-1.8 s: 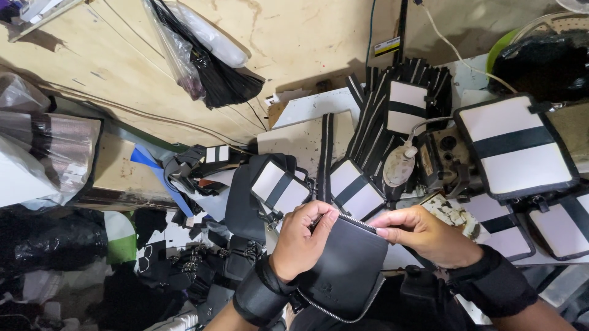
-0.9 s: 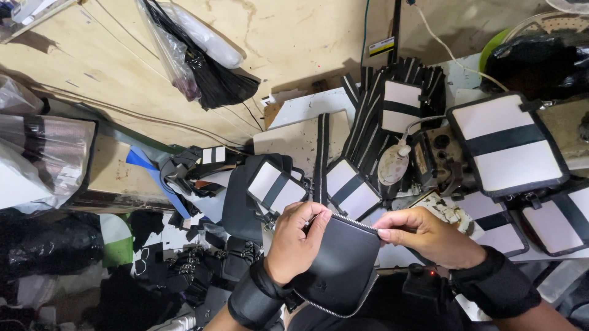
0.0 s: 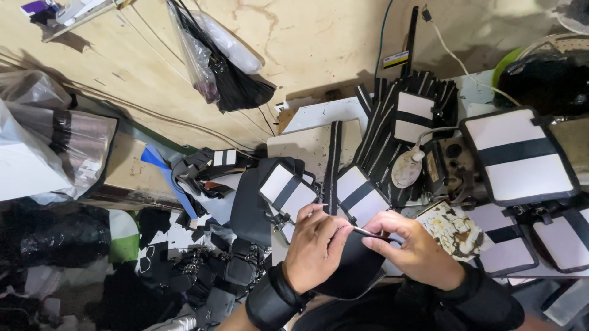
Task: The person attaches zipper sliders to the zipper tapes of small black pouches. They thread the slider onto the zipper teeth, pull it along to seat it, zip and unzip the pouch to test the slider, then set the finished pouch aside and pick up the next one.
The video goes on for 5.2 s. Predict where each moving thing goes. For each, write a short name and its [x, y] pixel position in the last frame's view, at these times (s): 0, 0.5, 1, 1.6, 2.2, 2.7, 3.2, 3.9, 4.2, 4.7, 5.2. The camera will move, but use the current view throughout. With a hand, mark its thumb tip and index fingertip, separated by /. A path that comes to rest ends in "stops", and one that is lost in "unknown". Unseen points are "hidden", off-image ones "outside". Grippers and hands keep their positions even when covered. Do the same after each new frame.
black zipper pouch with white lining: [351, 263] [352, 264] [356, 261] [367, 246] [367, 261] [373, 248] [371, 245] [359, 252] [353, 248] [356, 266] [355, 272]
left hand: [348, 227]/[345, 230] [352, 232]/[346, 232] [342, 230]/[341, 231] [330, 227]/[331, 225] [350, 228]/[348, 224] [336, 241]/[333, 241] [332, 238]/[329, 240] [336, 225]/[335, 223] [336, 220]/[332, 219] [347, 238]/[342, 233] [352, 248]/[349, 236]
right hand: [363, 242]/[362, 241] [356, 238]/[353, 234] [356, 236]/[366, 227] [378, 228]/[375, 235] [369, 243]/[392, 252] [382, 229]/[395, 240] [381, 227]/[394, 239] [365, 227]/[366, 232] [366, 227]/[365, 220] [365, 241]/[361, 220] [368, 230]/[360, 230]

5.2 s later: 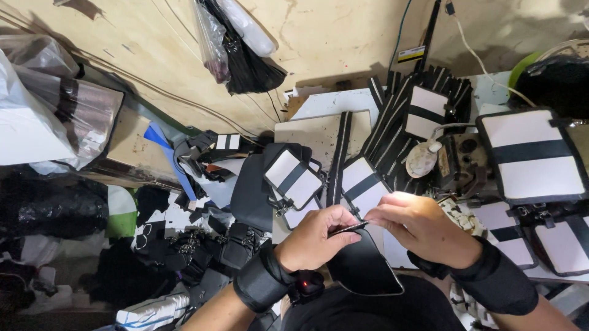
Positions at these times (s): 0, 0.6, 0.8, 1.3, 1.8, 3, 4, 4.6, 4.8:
black zipper pouch with white lining: [360, 261] [362, 265] [362, 271] [362, 229] [361, 224] [365, 232] [368, 247] stops
left hand: [358, 238]/[356, 226] [361, 245]/[358, 237] [360, 247]/[359, 238] [352, 223]/[345, 221] [350, 225]/[348, 219] [355, 231]/[361, 221] [362, 239]/[367, 233] stops
right hand: [377, 220]/[369, 220] [373, 225]/[368, 226] [373, 223]/[379, 229] [377, 216]/[372, 204] [377, 219]/[373, 212] [375, 237]/[373, 225] [375, 246]/[374, 238] stops

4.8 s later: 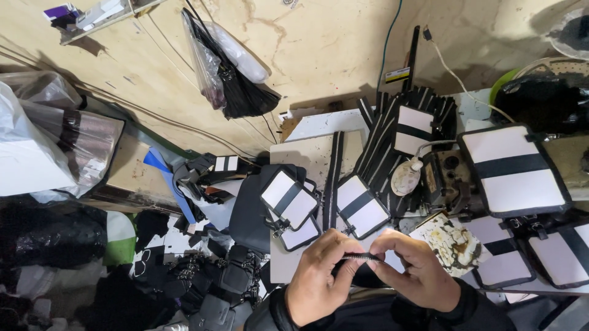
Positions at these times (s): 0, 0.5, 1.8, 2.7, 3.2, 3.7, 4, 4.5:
black zipper pouch with white lining: [364, 268] [362, 267] [400, 217] [400, 214] [340, 188] [340, 196] stops
left hand: [358, 257]/[361, 254] [354, 253]/[359, 250] [364, 252]/[362, 237] [366, 250]/[363, 235] [343, 225]/[341, 220] [348, 235]/[350, 234] [349, 234]/[351, 231] [350, 237]/[353, 224]
right hand: [373, 263]/[372, 259] [369, 261]/[370, 255] [379, 248]/[378, 250] [379, 251]/[375, 249] [373, 235]/[381, 226] [369, 243]/[373, 246] [373, 247]/[373, 238] [374, 236]/[377, 230]

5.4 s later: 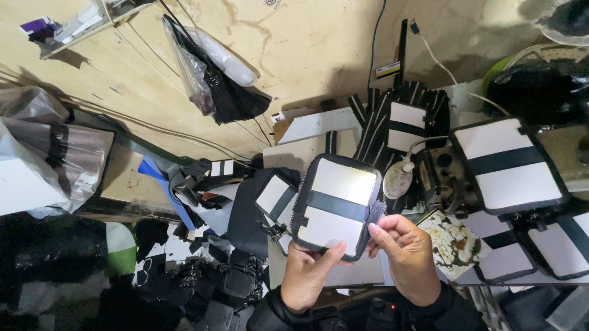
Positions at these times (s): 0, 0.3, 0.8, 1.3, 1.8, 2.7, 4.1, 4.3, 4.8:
black zipper pouch with white lining: [336, 206] [336, 206] [342, 211] [338, 206] [336, 207] [337, 219] stops
left hand: [344, 245]/[346, 232] [344, 246]/[347, 232] [348, 250]/[353, 236] [344, 244]/[346, 243] [343, 246]/[345, 246] [349, 256]/[347, 262] [340, 255]/[343, 249] [341, 258]/[345, 249] [337, 259]/[342, 244]
right hand: [371, 227]/[370, 233] [371, 228]/[372, 234] [370, 232]/[371, 247] [360, 251]/[365, 255] [360, 253]/[359, 248] [369, 237]/[380, 256] [367, 259]/[356, 264] [369, 260]/[353, 261] [362, 266]/[357, 262]

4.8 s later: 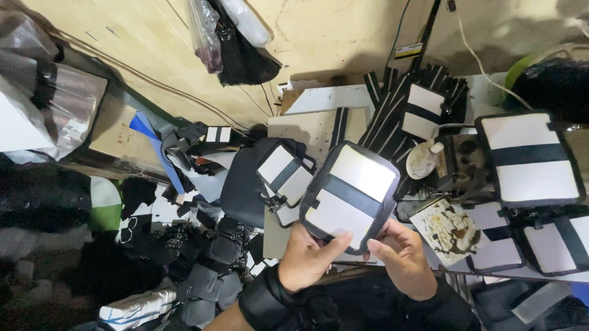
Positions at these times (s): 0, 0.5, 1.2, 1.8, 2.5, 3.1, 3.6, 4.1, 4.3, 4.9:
black zipper pouch with white lining: [351, 195] [350, 199] [368, 212] [371, 211] [366, 211] [358, 220] [368, 228] [372, 234] stops
left hand: [351, 233]/[356, 219] [354, 239]/[355, 234] [336, 203]/[306, 175] [339, 206]/[330, 203] [337, 211]/[326, 204] [355, 205]/[351, 202] [366, 212]/[367, 209] [372, 210]/[372, 210] [365, 201]/[368, 201] [350, 207]/[344, 207]
right hand: [369, 243]/[363, 239] [376, 220]/[400, 240] [385, 203]/[384, 209] [407, 194]/[387, 190] [386, 203]/[388, 202] [372, 218]/[372, 210] [375, 223]/[371, 212] [377, 218]/[381, 217] [384, 220]/[388, 218] [390, 214]/[388, 210]

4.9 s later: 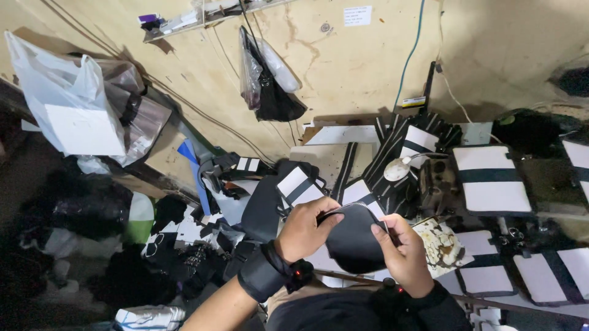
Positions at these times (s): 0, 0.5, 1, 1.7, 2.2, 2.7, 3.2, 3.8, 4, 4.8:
black zipper pouch with white lining: [355, 239] [329, 258] [208, 308] outside outside hidden hidden hidden hidden hidden
left hand: [341, 215]/[336, 215] [310, 236]/[308, 237] [196, 327]/[188, 323] outside [218, 324]/outside [328, 218]/[320, 225] [346, 211]/[345, 216] [372, 207]/[370, 210] [376, 201]/[374, 202] [410, 171]/[425, 161]
right hand: [376, 228]/[376, 226] [351, 239]/[355, 247] [329, 234]/[326, 222] [326, 218]/[324, 209] [338, 235]/[336, 229] [381, 213]/[380, 212] [401, 207]/[400, 204] [410, 202]/[411, 196] [413, 202]/[412, 195] [414, 227]/[414, 222]

